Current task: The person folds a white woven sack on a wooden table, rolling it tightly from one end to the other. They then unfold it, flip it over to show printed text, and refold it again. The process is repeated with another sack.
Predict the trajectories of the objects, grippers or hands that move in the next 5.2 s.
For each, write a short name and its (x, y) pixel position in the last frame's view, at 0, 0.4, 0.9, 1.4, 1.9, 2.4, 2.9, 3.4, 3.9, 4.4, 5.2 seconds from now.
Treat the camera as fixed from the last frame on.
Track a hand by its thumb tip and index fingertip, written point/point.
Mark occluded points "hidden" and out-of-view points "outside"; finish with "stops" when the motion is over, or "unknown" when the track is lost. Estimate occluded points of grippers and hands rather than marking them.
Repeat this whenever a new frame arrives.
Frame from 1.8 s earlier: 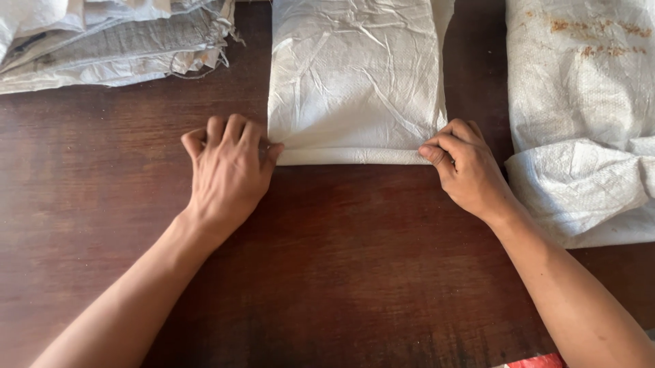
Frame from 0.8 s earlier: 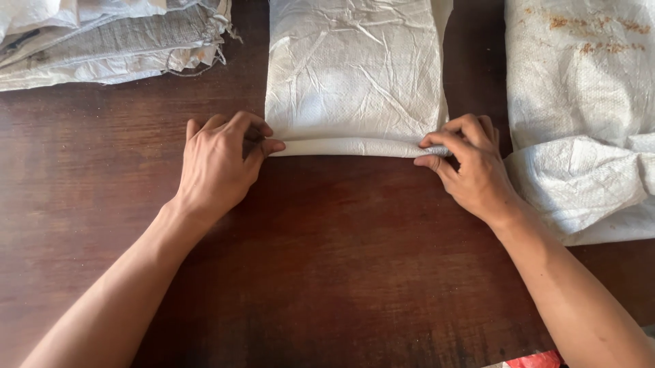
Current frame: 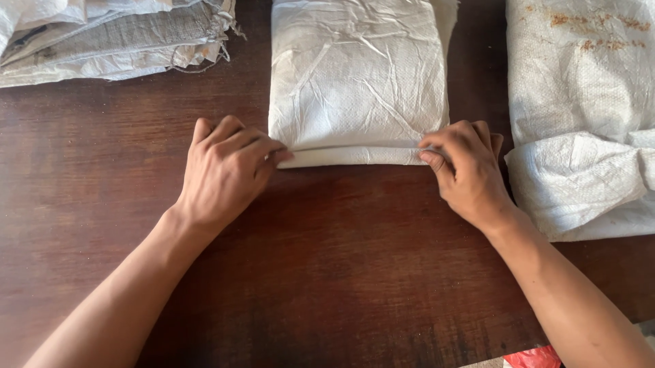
plain white woven sack: (359, 82) (357, 80) (361, 81) (360, 84) (360, 87) (361, 88) (360, 90) (358, 89) (360, 90) (359, 91) (366, 102)
left hand: (286, 157)/(276, 146) (287, 163)/(273, 145) (284, 148)/(271, 149) (287, 180)/(277, 152) (278, 144)/(268, 149) (281, 143)/(264, 148) (286, 174)/(278, 146) (283, 153)/(269, 150) (277, 154)/(275, 147) (291, 175)/(276, 148) (287, 156)/(273, 151)
right hand: (419, 158)/(425, 148) (408, 178)/(417, 153) (418, 150)/(420, 149) (416, 150)/(422, 141) (409, 171)/(417, 152) (421, 161)/(420, 144) (423, 148)/(424, 146) (416, 165)/(421, 150) (415, 173)/(419, 145) (421, 143)/(418, 137) (421, 174)/(431, 157)

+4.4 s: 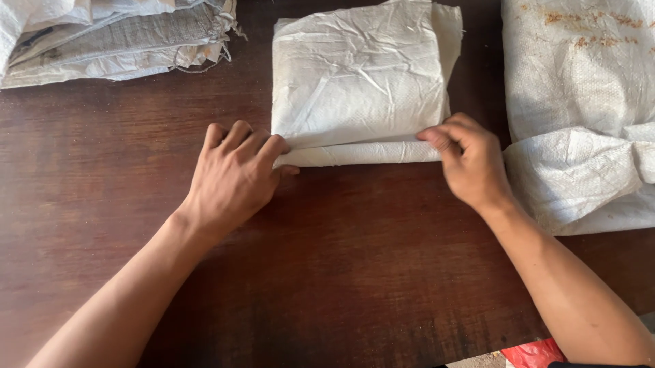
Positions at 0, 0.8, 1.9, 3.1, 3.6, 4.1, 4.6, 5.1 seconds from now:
plain white woven sack: (361, 90) (368, 100) (367, 99) (360, 106) (355, 117) (355, 118) (353, 131) (350, 134)
left hand: (294, 171)/(280, 144) (292, 152)/(277, 148) (278, 145)/(265, 138) (284, 154)/(270, 137) (270, 132)/(254, 123) (273, 159)/(260, 137) (272, 125)/(247, 154) (276, 146)/(260, 138)
right hand: (422, 141)/(418, 135) (421, 171)/(431, 154) (431, 152)/(437, 148) (426, 150)/(434, 144) (426, 153)/(434, 141) (425, 144)/(434, 139) (425, 143)/(433, 150) (416, 154)/(421, 151)

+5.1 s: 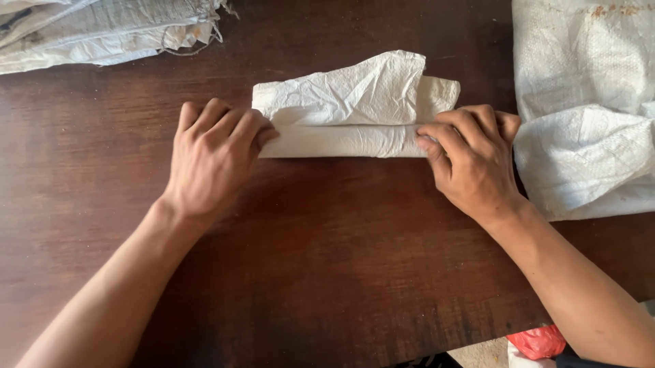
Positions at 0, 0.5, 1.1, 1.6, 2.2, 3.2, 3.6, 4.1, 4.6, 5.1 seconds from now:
plain white woven sack: (350, 119) (353, 120) (348, 136) (352, 143) (364, 128) (392, 145) (611, 260) outside hidden hidden
large filled white sack with rust stains: (587, 92) (587, 92) (587, 92) (587, 92) (587, 92) (587, 92) outside outside outside outside
left hand: (272, 133)/(255, 125) (276, 135)/(257, 129) (279, 149)/(275, 127) (303, 160)/(314, 127) (356, 153)/(321, 99) (359, 135)/(367, 97) outside unknown
right hand: (420, 139)/(425, 136) (419, 146)/(427, 131) (424, 142)/(425, 139) (382, 197)/(386, 143) (395, 119)/(399, 124) (410, 171)/(395, 113) (612, 304)/(644, 246) outside (604, 104)/(587, 114) (571, 112)/(577, 118)

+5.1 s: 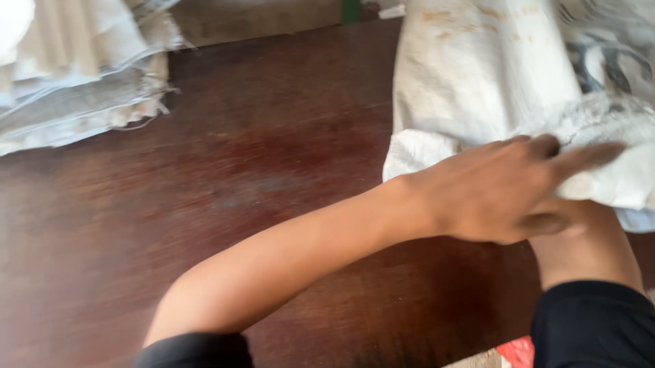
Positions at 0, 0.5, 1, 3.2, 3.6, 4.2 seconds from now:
white sack with printed text and gear logo: hidden outside outside (140, 216) (191, 232) (223, 262)
large filled white sack with rust stains: (522, 102) (479, 83) (437, 103) (436, 131) stops
left hand: (562, 209)/(591, 141) (79, 87)/outside (69, 53)/(52, 22) unknown
right hand: (522, 130)/(531, 134) (492, 177)/(524, 175) (345, 197)/(364, 162) (378, 189)/(376, 170) (414, 96)/(440, 67) (373, 159)/(380, 122)

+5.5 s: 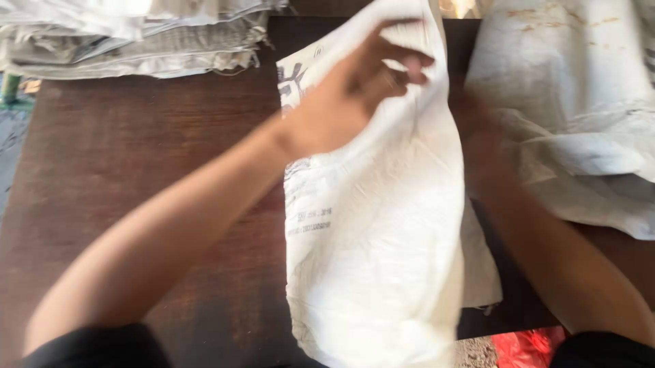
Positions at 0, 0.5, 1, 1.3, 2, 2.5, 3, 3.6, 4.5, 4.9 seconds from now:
white sack with printed text and gear logo: (379, 204) (375, 210) (291, 201) (346, 146) (359, 121) (365, 121) (365, 121) (361, 126) (362, 131) (369, 117)
left hand: (391, 72)/(407, 24) (336, 93)/(315, 78) (196, 307)/(212, 249) (327, 319)/(347, 286) (314, 212)/(314, 195) (316, 212)/(319, 186) (309, 198)/(304, 188) (303, 219)/(305, 207) (329, 242)/(327, 217) (311, 190)/(316, 182)
right hand: (444, 98)/(426, 74) (422, 314)/(401, 248) (362, 187)/(356, 152) (367, 98)/(343, 73) (420, 214)/(420, 184) (423, 207)/(420, 191) (425, 201)/(427, 191) (443, 202)/(437, 173) (462, 198)/(451, 179) (455, 193)/(455, 173)

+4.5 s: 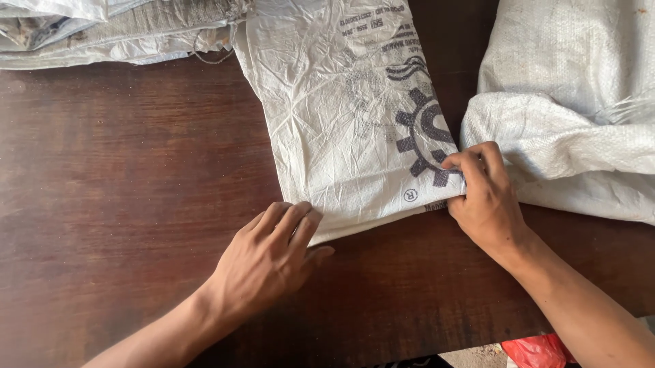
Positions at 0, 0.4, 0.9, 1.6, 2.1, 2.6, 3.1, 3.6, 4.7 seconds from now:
white sack with printed text and gear logo: (350, 114) (357, 99) (355, 101) (351, 97) (349, 97) (350, 97) (344, 97) (346, 101) (347, 104)
left hand: (317, 242)/(314, 215) (295, 185)/(301, 175) (293, 205)/(287, 174) (293, 195)/(289, 173) (270, 180)/(282, 164) (260, 176)/(270, 161) (270, 194)/(273, 178) (284, 213)/(280, 190) (273, 201)/(272, 183)
right hand: (462, 185)/(450, 164) (455, 180)/(455, 160) (432, 191)/(430, 159) (417, 183)/(412, 168) (415, 180)/(409, 173) (412, 185)/(421, 169) (431, 185)/(426, 161) (431, 187)/(424, 170) (436, 202)/(434, 190)

